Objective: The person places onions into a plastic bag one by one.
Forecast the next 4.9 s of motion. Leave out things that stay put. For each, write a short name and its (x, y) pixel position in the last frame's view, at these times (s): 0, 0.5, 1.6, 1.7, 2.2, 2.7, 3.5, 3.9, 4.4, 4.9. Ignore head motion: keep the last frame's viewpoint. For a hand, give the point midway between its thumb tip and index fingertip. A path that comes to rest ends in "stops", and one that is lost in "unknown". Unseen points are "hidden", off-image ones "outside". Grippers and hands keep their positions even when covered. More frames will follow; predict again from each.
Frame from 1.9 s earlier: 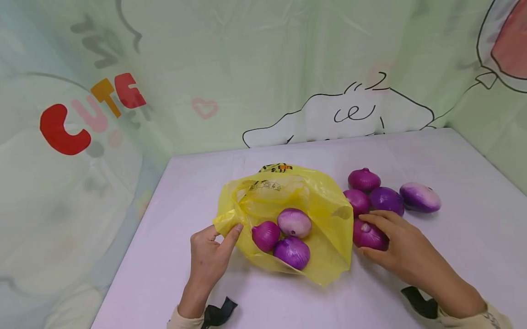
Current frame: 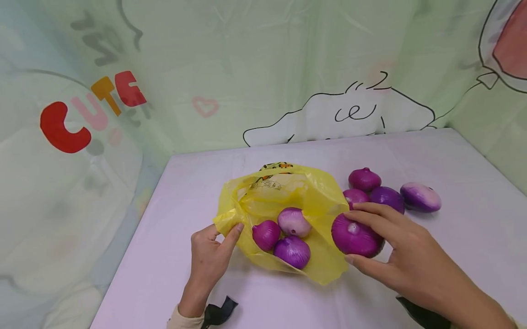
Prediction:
magenta onion: (357, 234) (328, 228) (293, 212) (293, 212) (287, 205) (288, 196) (277, 196) stops
right hand: (356, 240) (329, 233) (296, 213) (295, 213) (291, 205) (293, 196) (297, 198) (301, 199) (315, 199) (350, 190)

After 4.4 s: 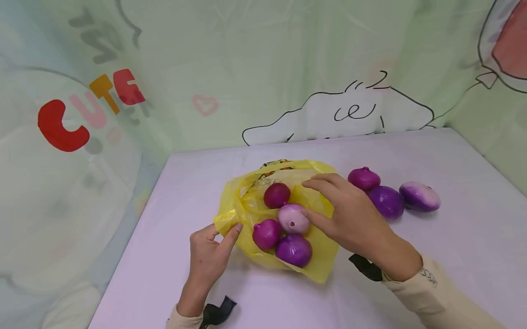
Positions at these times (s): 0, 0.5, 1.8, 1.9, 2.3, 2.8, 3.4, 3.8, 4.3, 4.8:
round violet onion: (387, 202) (387, 202) (387, 202) (387, 202) (384, 200) (383, 204) (386, 200) (383, 197) (377, 195) (371, 194)
right hand: (316, 199) (350, 190) (393, 193) (392, 195) (388, 199) (387, 204) (389, 199) (386, 196) (382, 194) (374, 195)

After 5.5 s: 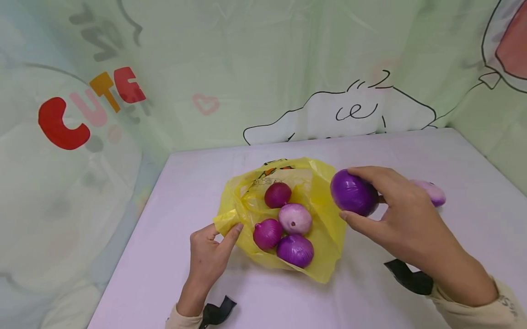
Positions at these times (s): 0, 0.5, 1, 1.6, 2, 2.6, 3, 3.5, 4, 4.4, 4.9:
round violet onion: (354, 193) (335, 195) (317, 196) (296, 198) (288, 198) (279, 203) (274, 208) (272, 210) (269, 208) (270, 211) (272, 211)
right hand: (356, 196) (338, 197) (317, 199) (296, 200) (291, 198) (284, 205) (280, 210) (277, 213) (279, 211) (281, 212) (301, 210)

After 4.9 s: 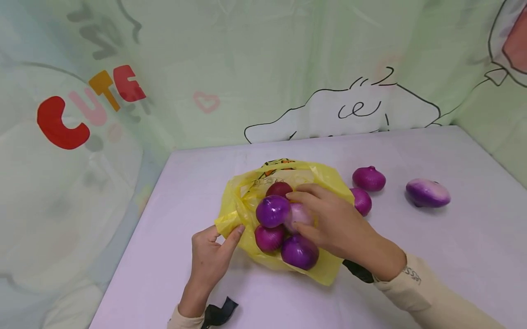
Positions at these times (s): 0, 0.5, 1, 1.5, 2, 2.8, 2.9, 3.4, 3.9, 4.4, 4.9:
flat purple and white onion: (428, 193) (428, 193) (428, 193) (428, 193) (428, 193) (421, 190) (421, 190) (423, 189) (421, 190) (417, 190) (409, 194)
right hand: (303, 210) (344, 204) (384, 194) (424, 188) (423, 190) (426, 193) (426, 193) (427, 191) (423, 189) (418, 190) (411, 196)

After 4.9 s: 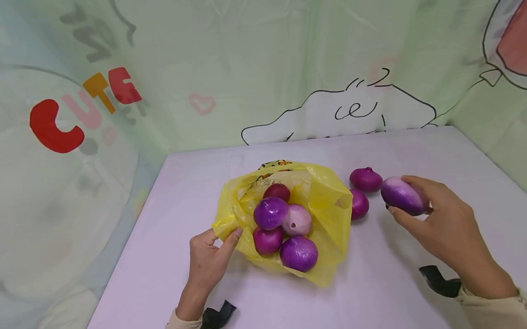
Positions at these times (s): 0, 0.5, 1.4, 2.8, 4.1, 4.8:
flat purple and white onion: (404, 196) (396, 197) (382, 198) (337, 203) (298, 207) (291, 203)
right hand: (408, 196) (400, 199) (387, 201) (343, 209) (303, 212) (296, 206)

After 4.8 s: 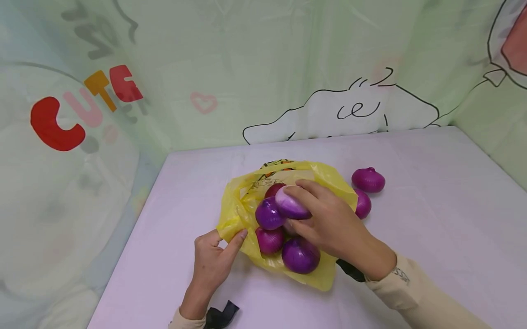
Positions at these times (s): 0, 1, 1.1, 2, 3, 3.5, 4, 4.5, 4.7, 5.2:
flat purple and white onion: (294, 203) (312, 193) stops
magenta onion with pointed tip: (368, 180) (368, 180) (368, 180) (368, 180) (365, 177) (370, 177) (381, 178) (381, 179) stops
right hand: (298, 206) (311, 202) (314, 202) (370, 169) (371, 176) (375, 176) (385, 175) stops

